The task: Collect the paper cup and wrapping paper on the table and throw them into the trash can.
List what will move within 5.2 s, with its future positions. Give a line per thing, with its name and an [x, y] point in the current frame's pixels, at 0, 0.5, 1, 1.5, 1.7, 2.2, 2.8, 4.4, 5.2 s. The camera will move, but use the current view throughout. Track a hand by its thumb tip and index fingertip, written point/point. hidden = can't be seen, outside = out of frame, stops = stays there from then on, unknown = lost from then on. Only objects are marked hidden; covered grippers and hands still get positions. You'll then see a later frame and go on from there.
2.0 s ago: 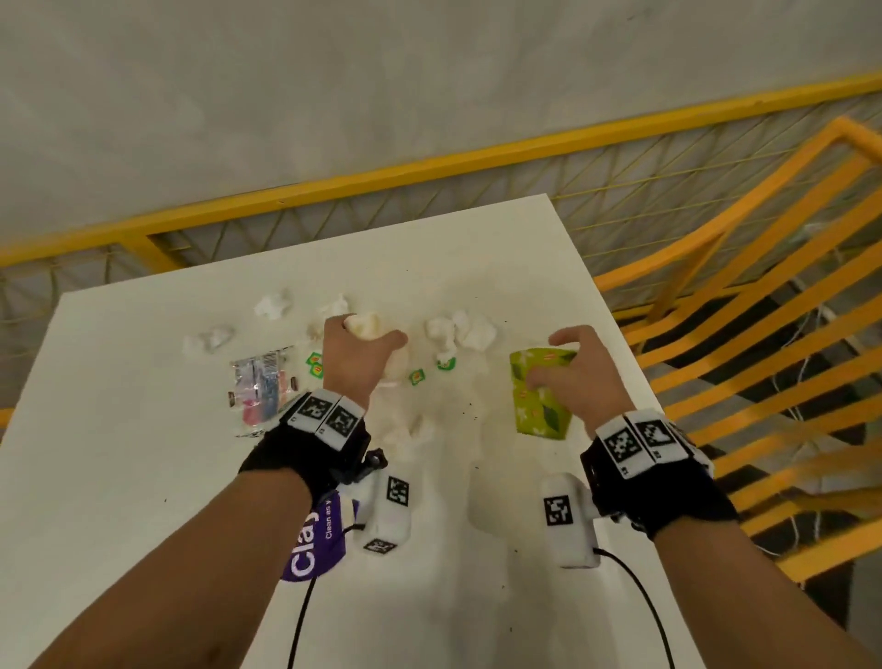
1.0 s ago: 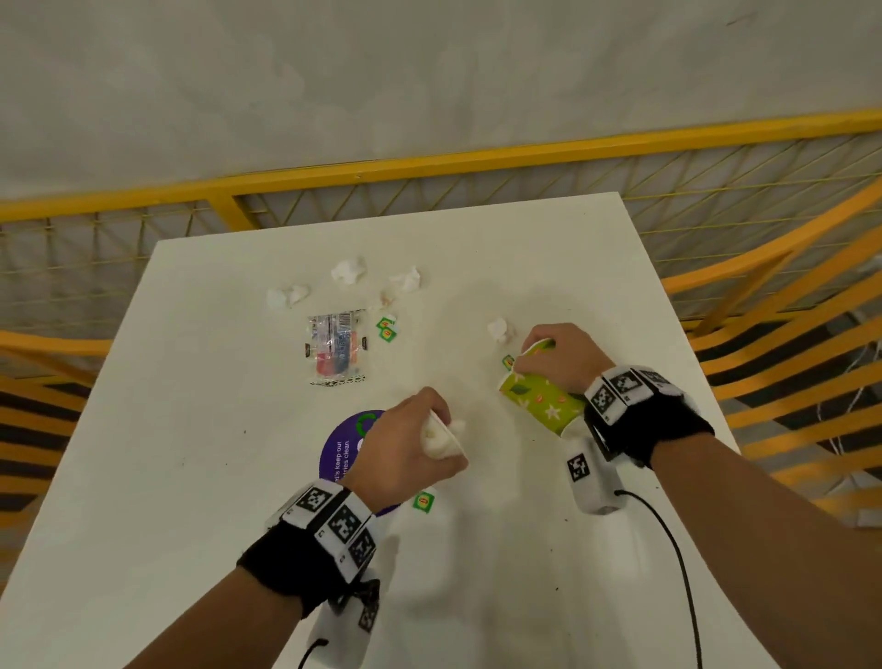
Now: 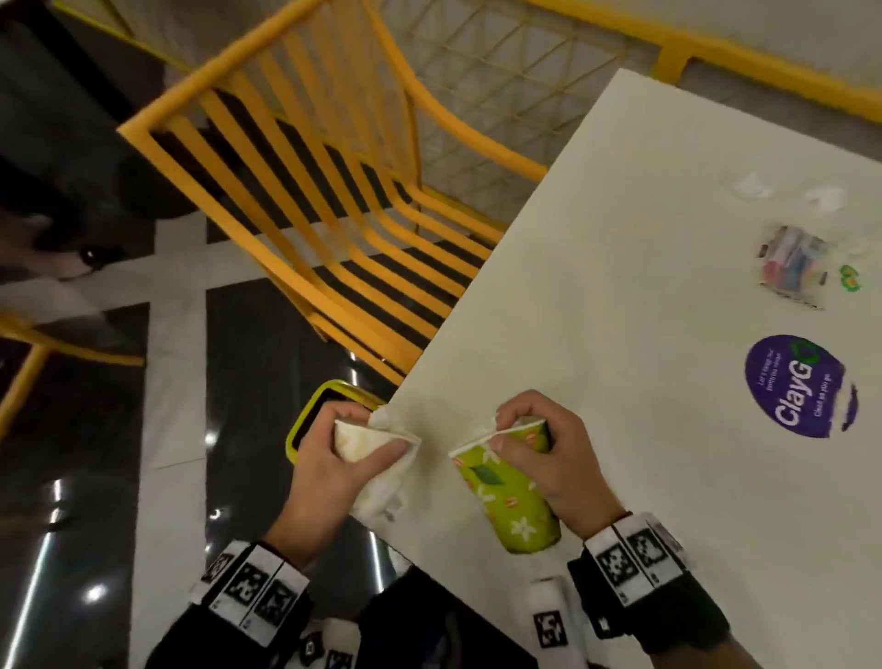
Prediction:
green patterned paper cup: [507, 488] [259, 449] [332, 441] [343, 452] [341, 444] hidden hidden hidden hidden
beige paper cup: [378, 469] [222, 446] [233, 433] [232, 456] [237, 445] [257, 429] [275, 440] [319, 416] [324, 415]
left hand: [414, 451]/[372, 424] [240, 428]/[222, 416] [248, 414]/[233, 413] [243, 438]/[235, 436] [248, 427]/[242, 424] [270, 412]/[260, 407] [289, 423]/[278, 417] [331, 420]/[303, 395] [321, 426]/[320, 421]
right hand: [497, 444]/[504, 436] [242, 405]/[255, 402] [340, 413]/[354, 417] [348, 422]/[370, 413] [343, 423]/[358, 414] [363, 426]/[373, 425] [352, 439]/[361, 431] [373, 468]/[367, 462] [388, 501]/[377, 502]

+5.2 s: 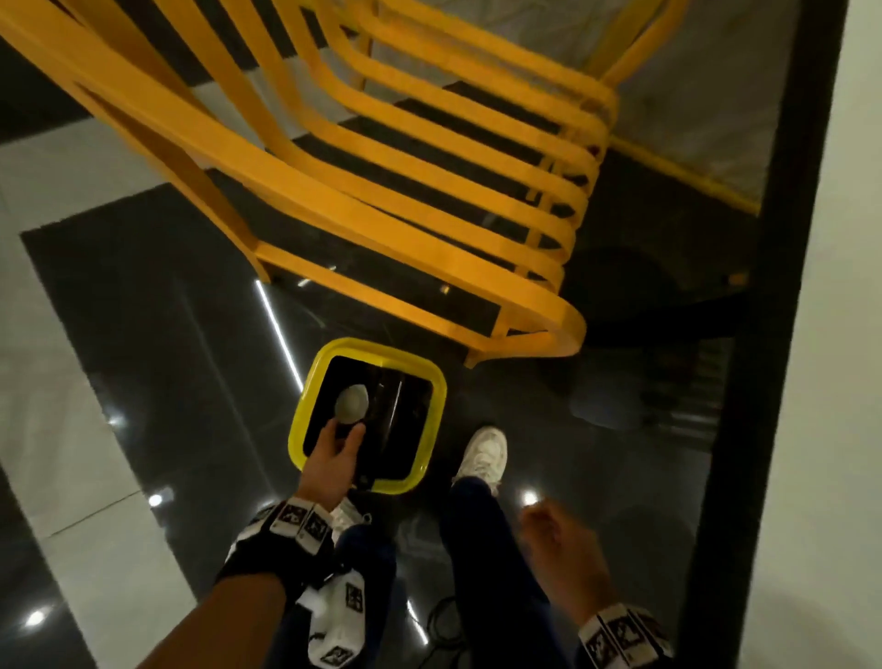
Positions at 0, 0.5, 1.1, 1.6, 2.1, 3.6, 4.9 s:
black trash can swing lid: [382, 418] [426, 424] stops

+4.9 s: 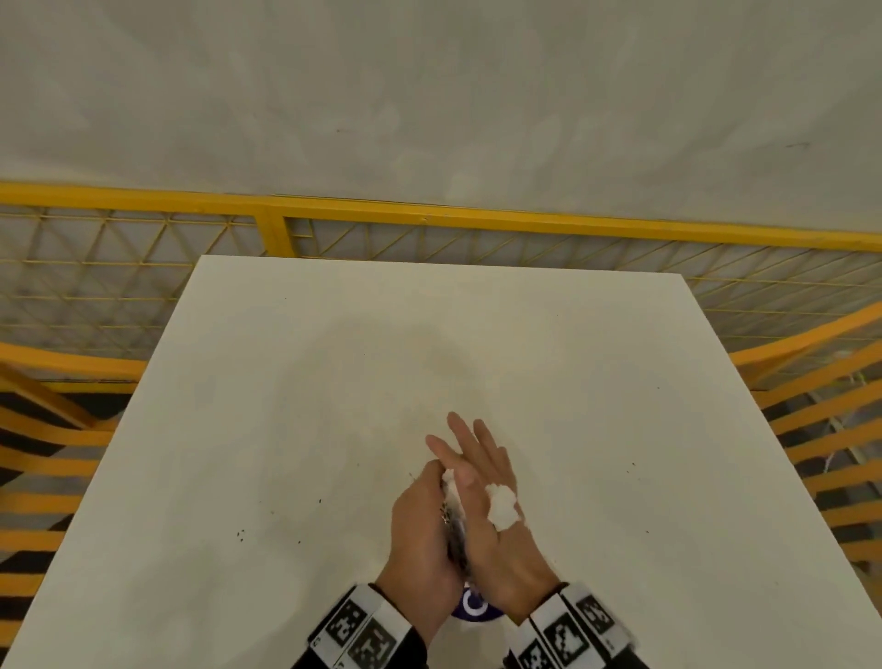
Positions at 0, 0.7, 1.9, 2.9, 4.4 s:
clear printed plastic wrapper: [453, 521] outside outside outside outside
crumpled white tissue: [502, 506] [397, 606] outside outside hidden
small green candy wrapper: hidden [342, 589] outside hidden hidden
left hand: [454, 455]/[490, 449] [417, 588]/[398, 573] outside outside outside
right hand: [464, 471]/[426, 430] [440, 641]/[439, 536] outside outside outside

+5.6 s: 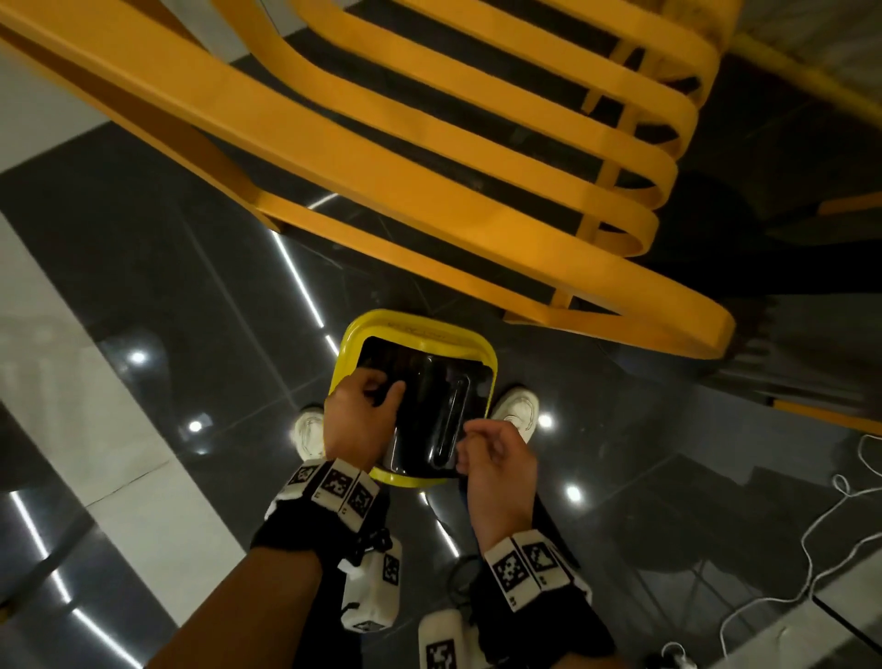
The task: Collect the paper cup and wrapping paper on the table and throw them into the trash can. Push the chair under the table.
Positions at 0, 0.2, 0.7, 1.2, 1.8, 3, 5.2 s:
yellow slatted chair: [441, 159] [441, 159] [441, 159] outside outside outside outside
black trash can swing lid: [429, 407] [399, 419] [399, 419] [399, 419] [399, 419] [399, 419] hidden
left hand: [397, 382]/[387, 377] [368, 428]/[373, 438] outside outside [346, 36]/[354, 72] [634, 199]/[590, 240] unknown
right hand: [468, 438]/[462, 429] [458, 448]/[448, 447] [540, 199]/[468, 228] [563, 235]/[530, 243] [751, 291]/[732, 300] [742, 292]/[699, 290] unknown

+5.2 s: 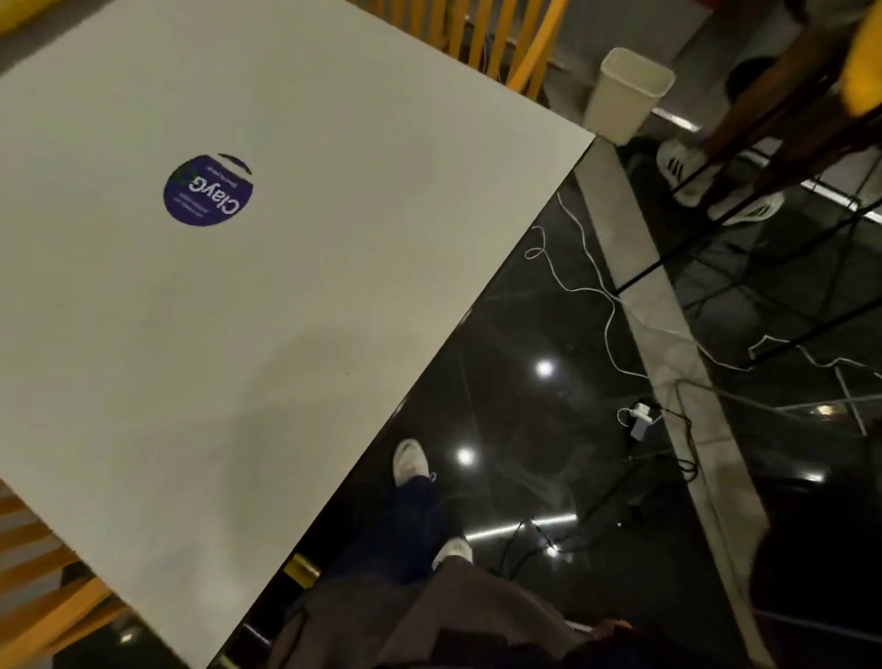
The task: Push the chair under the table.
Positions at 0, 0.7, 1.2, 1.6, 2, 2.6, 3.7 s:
yellow slatted chair: [475, 39] [475, 39] [475, 39] [475, 39] [470, 11] [462, 28] [429, 64]

